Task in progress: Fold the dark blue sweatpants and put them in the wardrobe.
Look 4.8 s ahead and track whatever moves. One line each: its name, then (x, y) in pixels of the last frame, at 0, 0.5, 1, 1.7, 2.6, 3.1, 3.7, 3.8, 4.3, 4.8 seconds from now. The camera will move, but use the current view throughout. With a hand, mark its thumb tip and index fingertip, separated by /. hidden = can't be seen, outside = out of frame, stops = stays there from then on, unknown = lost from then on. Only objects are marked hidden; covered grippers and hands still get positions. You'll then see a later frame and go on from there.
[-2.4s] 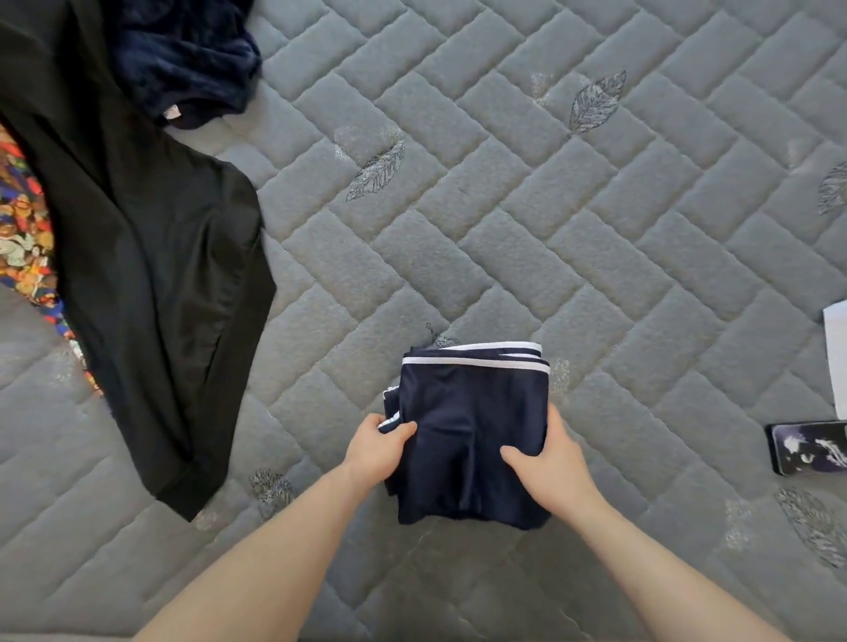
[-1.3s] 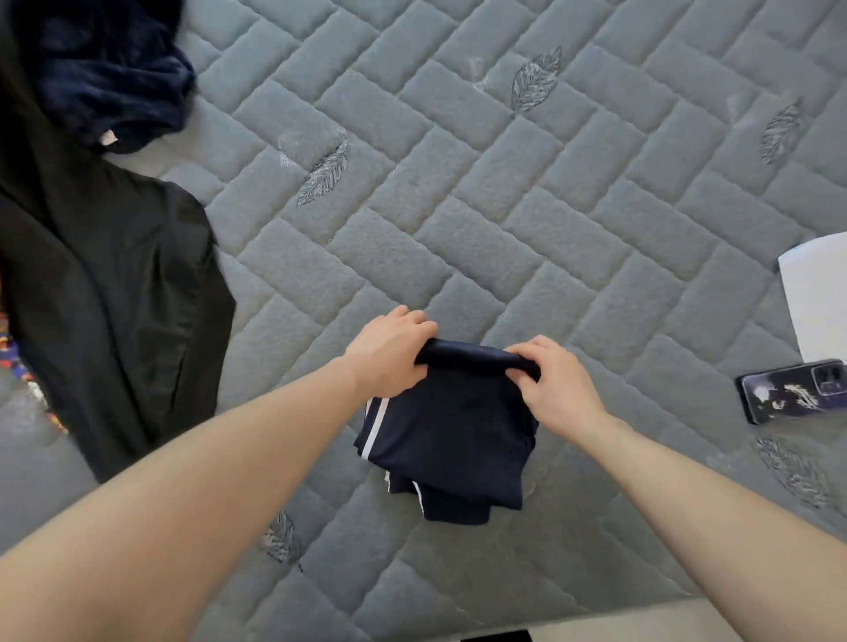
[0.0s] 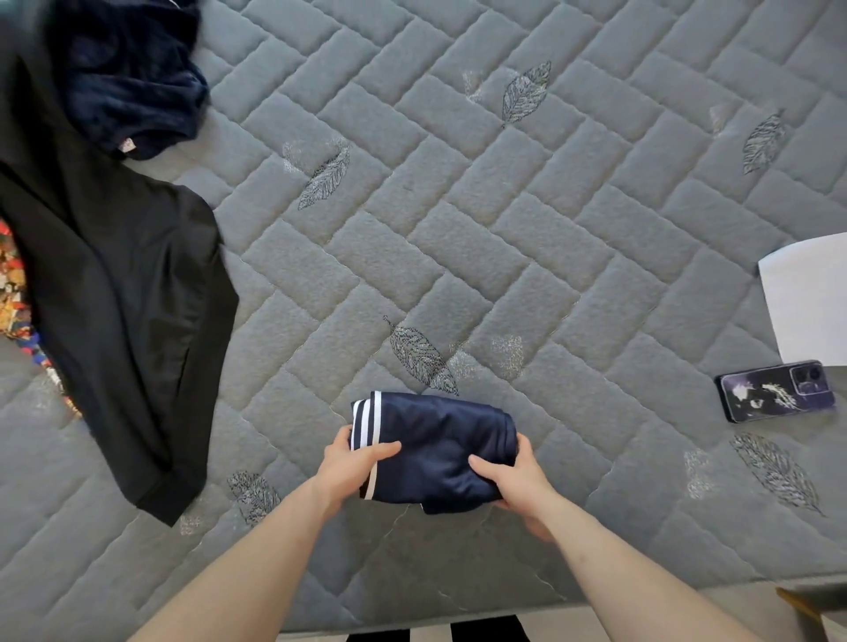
dark blue sweatpants with white stripes: (434, 450) (454, 464) (446, 405) (447, 444) (438, 451) (459, 469) outside hidden hidden hidden
left hand: (402, 447)/(373, 434) (414, 480)/(395, 453) (410, 396)/(361, 341) (434, 453)/(442, 442) (410, 447)/(380, 427) (415, 471)/(408, 427) outside unknown
right hand: (467, 460)/(495, 434) (498, 475)/(516, 440) (478, 417)/(503, 391) (487, 410)/(470, 381) (466, 439)/(491, 412) (508, 458)/(512, 422) outside unknown

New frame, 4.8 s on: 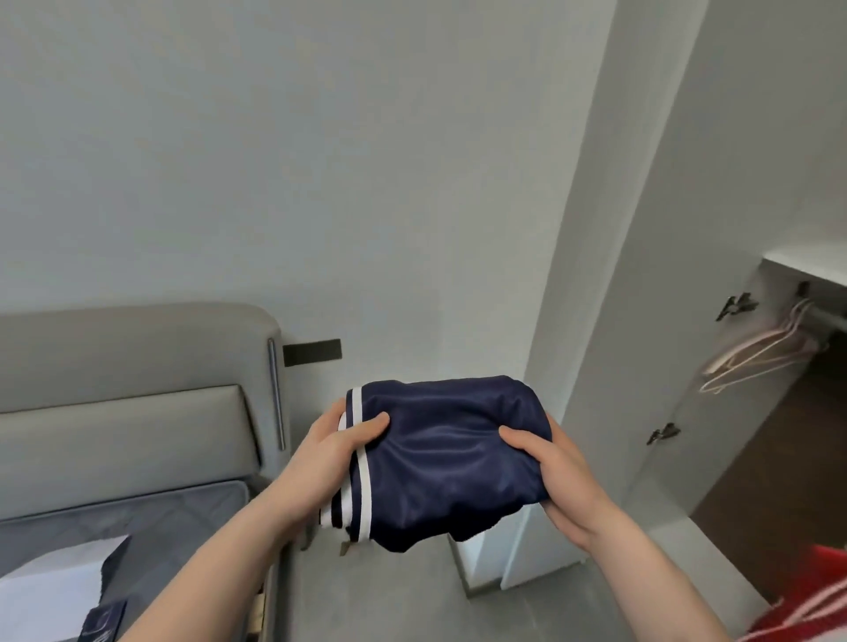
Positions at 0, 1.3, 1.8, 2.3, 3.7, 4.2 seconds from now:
dark blue sweatpants with white stripes: (443, 461) outside outside outside outside outside
left hand: (389, 416)/(392, 400) outside outside outside outside outside
right hand: (500, 432)/(501, 402) outside outside outside outside outside

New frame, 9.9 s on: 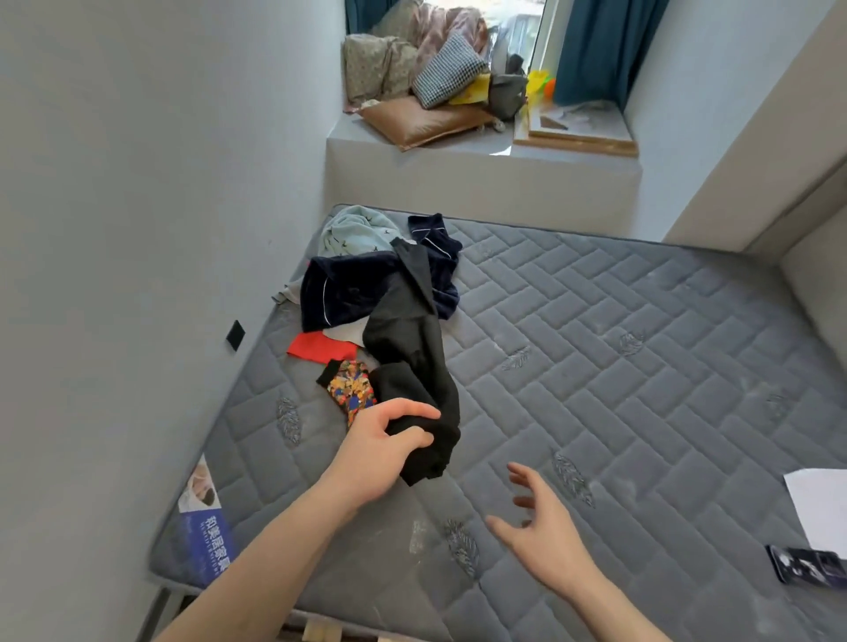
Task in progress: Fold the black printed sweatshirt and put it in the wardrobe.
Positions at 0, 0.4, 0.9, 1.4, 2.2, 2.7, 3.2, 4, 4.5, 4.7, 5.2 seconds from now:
black sweatshirt with colorful print: (404, 371) (427, 479) (457, 481) (469, 526) (505, 402) (672, 84) (635, 290) (561, 467) (649, 249) (683, 172) (524, 380)
left hand: (427, 438)/(444, 418) (444, 432)/(461, 407) (399, 484)/(375, 393) (363, 441)/(356, 447) (384, 258)/(395, 262) outside (454, 140)/(488, 121) (419, 333)/(399, 338) outside outside (388, 379)/(394, 370)
right hand: (483, 521)/(504, 467) (451, 495)/(460, 471) (558, 459)/(567, 476) (599, 549)/(594, 554) (726, 370)/(683, 352) outside outside (754, 468)/(754, 461) outside outside (718, 432)/(680, 403)

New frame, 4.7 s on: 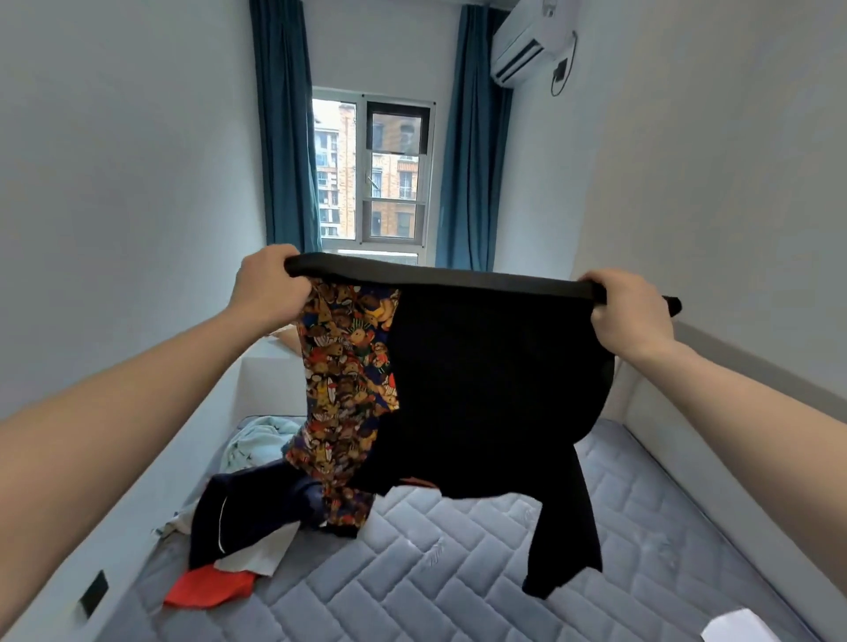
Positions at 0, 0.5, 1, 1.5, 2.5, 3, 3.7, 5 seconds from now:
black sweatshirt with colorful print: (457, 390) (407, 565) outside outside outside outside outside outside
left hand: (297, 277)/(306, 279) (272, 588)/(276, 574) outside outside outside outside outside/(372, 629) outside
right hand: (608, 304)/(577, 288) (553, 577)/(522, 557) outside outside outside outside outside outside

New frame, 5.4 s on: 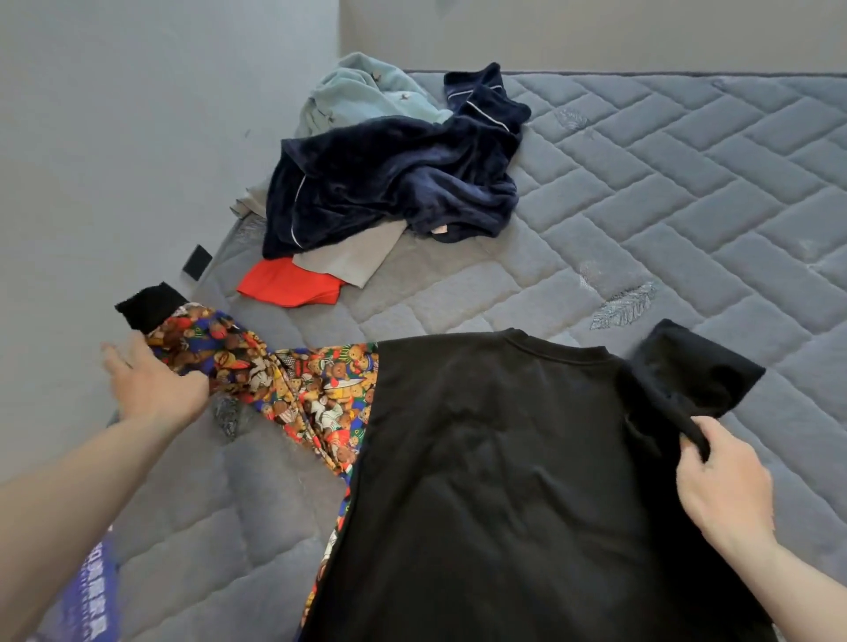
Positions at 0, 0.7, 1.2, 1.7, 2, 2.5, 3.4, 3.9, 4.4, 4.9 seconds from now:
black sweatshirt with colorful print: (510, 503) (470, 513) (449, 492) (415, 468) (423, 469) (439, 492) (428, 523) (415, 522) (431, 533) (439, 534)
left hand: (194, 378)/(141, 345) (396, 410)/(390, 407) (291, 306)/(294, 305) (144, 240)/(152, 242) (154, 273)/(124, 249) (308, 474)/(266, 488) outside outside outside outside
right hand: (689, 439)/(676, 430) (421, 445)/(408, 433) (463, 537)/(478, 526) (302, 462)/(310, 461) (295, 471)/(295, 451) (467, 641)/(521, 614) outside outside outside outside

